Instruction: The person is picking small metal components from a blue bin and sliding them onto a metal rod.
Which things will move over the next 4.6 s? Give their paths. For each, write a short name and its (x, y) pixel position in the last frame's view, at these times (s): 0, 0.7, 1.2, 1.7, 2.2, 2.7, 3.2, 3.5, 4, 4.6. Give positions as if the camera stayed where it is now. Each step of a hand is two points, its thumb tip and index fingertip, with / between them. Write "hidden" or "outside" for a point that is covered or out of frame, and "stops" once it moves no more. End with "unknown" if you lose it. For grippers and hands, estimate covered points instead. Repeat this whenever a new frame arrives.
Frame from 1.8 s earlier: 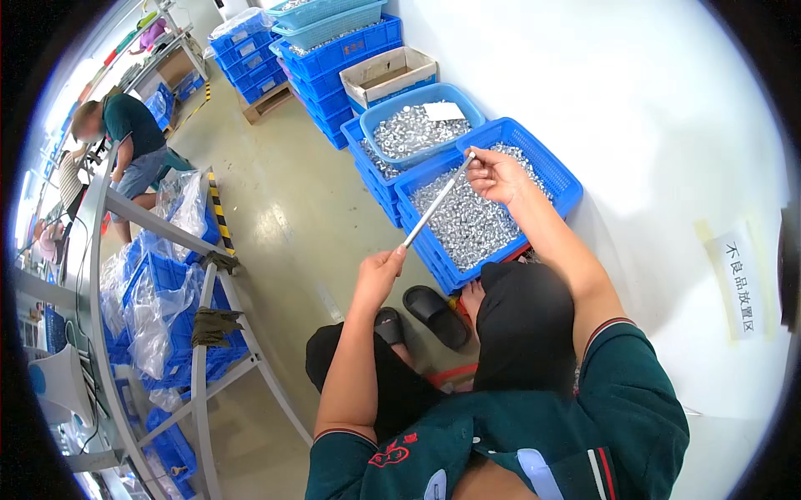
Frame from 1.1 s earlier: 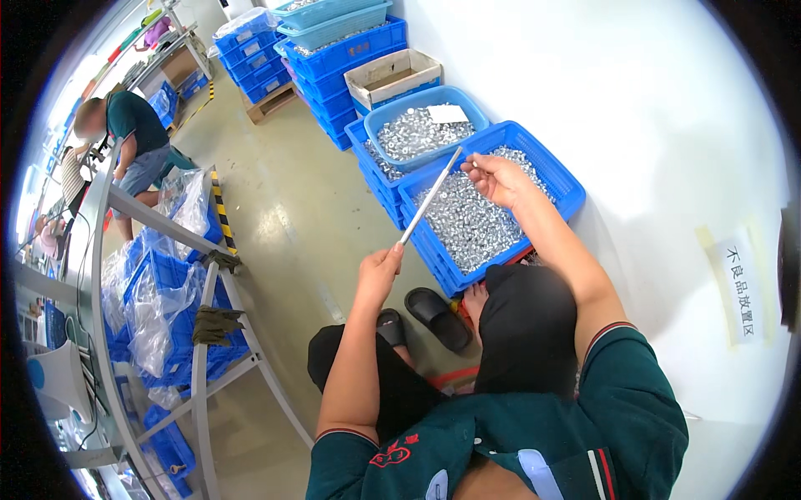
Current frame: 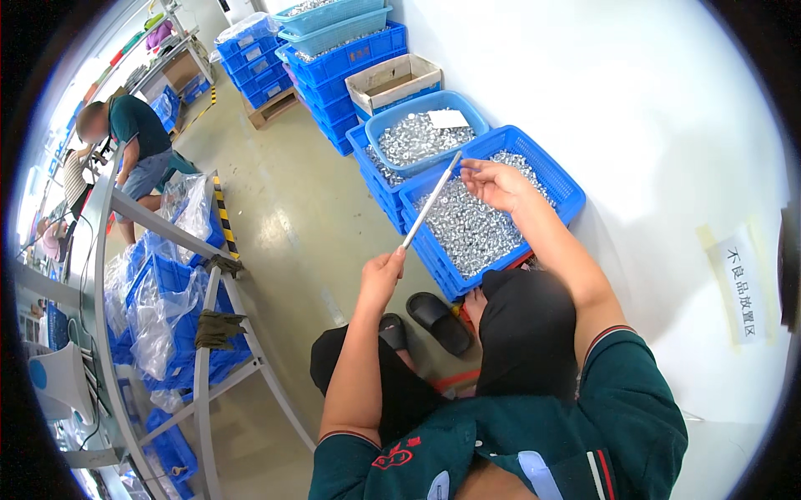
long thin metal rod: (431, 201) (447, 207) (447, 207) (453, 201) (448, 193) (426, 188) (436, 192) (423, 192) (440, 199) (456, 212)
few small silver metal components: (471, 170) (481, 164) (477, 164) (487, 155) hidden hidden hidden hidden hidden hidden
handful of small silver metal components: hidden hidden hidden hidden hidden hidden (467, 221) (476, 215) (484, 199) (511, 176)
left hand: (401, 248)/(400, 273) (410, 254)/(405, 278) (413, 253)/(409, 278) (416, 249)/(411, 274) (415, 245)/(414, 270) (403, 243)/(404, 268) (412, 244)/(411, 270) (403, 249)/(404, 275) (413, 248)/(412, 274) (422, 259)/(416, 283)
right hand: (471, 168)/(460, 163) (483, 147)/(469, 142) (481, 149)/(468, 141) (490, 145)/(481, 137) (474, 151)/(459, 154) (455, 229)/(458, 213) (460, 222)/(463, 221) (475, 198)/(467, 205) (480, 180)/(474, 186) (499, 154)/(493, 164)

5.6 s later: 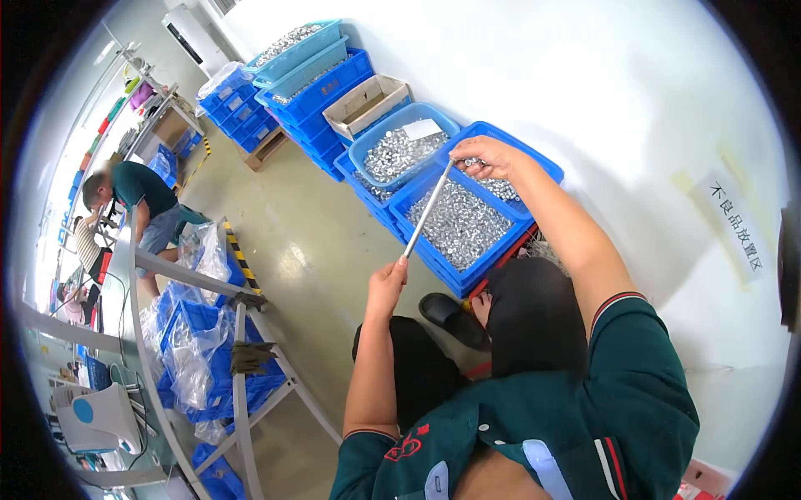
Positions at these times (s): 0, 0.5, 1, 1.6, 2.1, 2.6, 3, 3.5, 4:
long thin metal rod: (428, 207) (423, 220) (416, 216) (416, 213) (416, 210) (415, 210) (413, 206) (411, 207) (418, 210)
handful of small silver metal components: (473, 164) (465, 169) (452, 174) (449, 177) (448, 175) (451, 171) (446, 175) (453, 169) (453, 169)
right hand: (454, 152)/(455, 158) (447, 170)/(450, 172) (439, 161)/(433, 173) (434, 154)/(430, 166) (432, 154)/(425, 164) (434, 156)/(430, 164) (427, 162)/(422, 169) (440, 154)/(432, 159) (436, 152)/(437, 158)

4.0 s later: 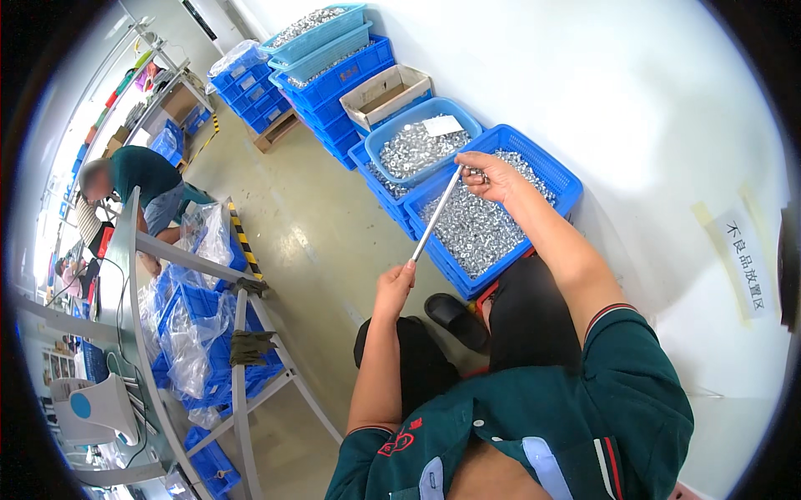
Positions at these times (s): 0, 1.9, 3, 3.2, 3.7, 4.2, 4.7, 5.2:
long thin metal rod: (437, 214) (442, 169) (437, 211) (443, 210) (436, 216) (435, 221) (428, 199) (438, 204)
handful of small silver metal components: (477, 175) (455, 221) (487, 190) (486, 189) (478, 183) (472, 179) (477, 181) (482, 182)
left hand: (410, 260)/(411, 282) (420, 200)/(433, 228) (413, 253)/(419, 276) (416, 252)/(421, 275) (408, 258)/(412, 281) (413, 261)/(413, 275) (416, 246)/(420, 263) (414, 255)/(414, 271)
right hand: (462, 156)/(462, 162) (446, 212)/(443, 222) (474, 177)/(472, 180) (472, 173)/(470, 179) (470, 167)/(464, 172) (462, 162)/(460, 173) (435, 203)/(438, 209) (467, 163)/(469, 170)

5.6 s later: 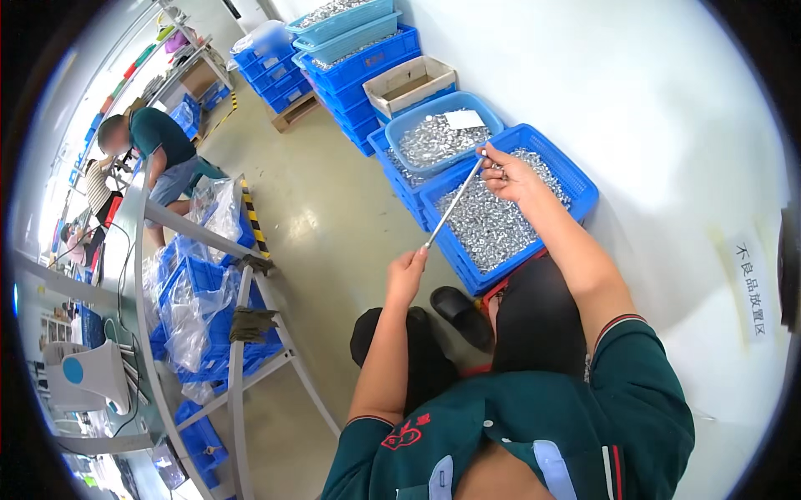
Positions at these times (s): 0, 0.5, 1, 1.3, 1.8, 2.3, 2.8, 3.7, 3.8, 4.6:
long thin metal rod: (454, 203) (448, 202) (439, 192) (445, 198) (450, 206) (440, 190) (447, 202) (449, 202) (449, 202) (457, 200)
handful of small silver metal components: (494, 171) (486, 172) (488, 186) (494, 172) (493, 175) (461, 205) (492, 173) (491, 171) stops
right hand: (487, 146)/(478, 153) (475, 153)/(466, 162) (475, 172)/(469, 177) (485, 152)/(478, 161) (480, 152)/(474, 160) (444, 194)/(446, 203) (481, 157)/(476, 163) (480, 149)/(471, 154) (480, 150)/(471, 155) (482, 139)/(475, 147)

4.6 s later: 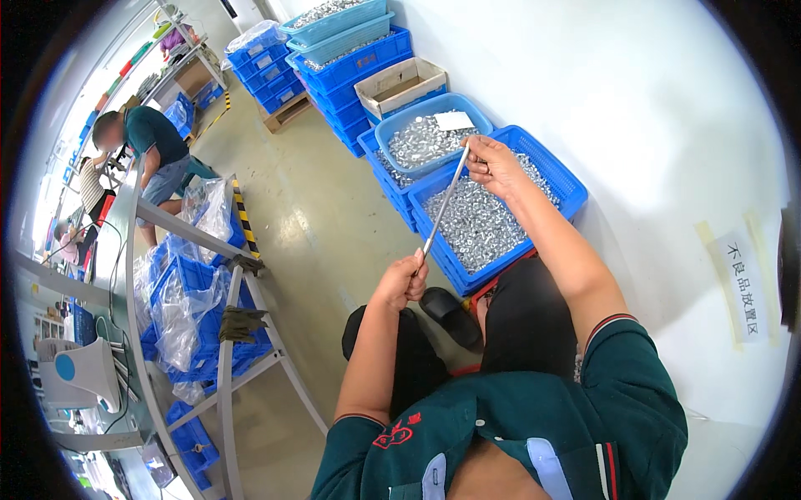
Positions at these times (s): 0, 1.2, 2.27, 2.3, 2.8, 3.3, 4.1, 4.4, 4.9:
long thin metal rod: (447, 199) (434, 199) (440, 204) (441, 204) (442, 206) (438, 196) (438, 198) (430, 187) (434, 196)
handful of small silver metal components: (479, 165) (483, 170) (481, 172) (481, 172) (487, 169) (478, 168) (473, 168) (444, 210) (479, 170)
right hand: (472, 138)/(466, 145) (475, 148)/(467, 158) (471, 149)/(465, 153) (470, 149)/(464, 153) (472, 152)/(465, 150) (467, 144)/(459, 148) (456, 150)/(451, 156) (428, 204)/(425, 208) (469, 146)/(464, 157)

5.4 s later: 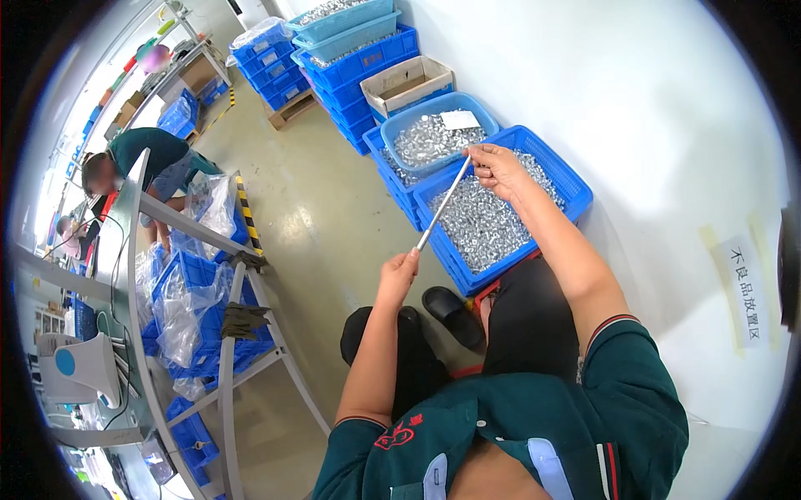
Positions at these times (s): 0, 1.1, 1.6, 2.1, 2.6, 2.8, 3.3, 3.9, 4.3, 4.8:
long thin metal rod: (444, 203) (434, 192) (444, 204) (437, 203) (436, 196) (442, 202) (444, 203) (431, 192) (442, 202) (436, 194)
handful of small silver metal components: (484, 169) (481, 185) (489, 170) (475, 178) (483, 180) (491, 170) (485, 172) (472, 195) (484, 169) (463, 189)
right hand: (471, 149)/(466, 156) (469, 168)/(466, 176) (482, 152)/(475, 156) (464, 154)/(453, 170) (470, 163)/(467, 168) (483, 145)/(476, 155) (472, 150)/(466, 159) (457, 183)/(455, 188) (477, 145)/(471, 154) (448, 176)/(441, 188)

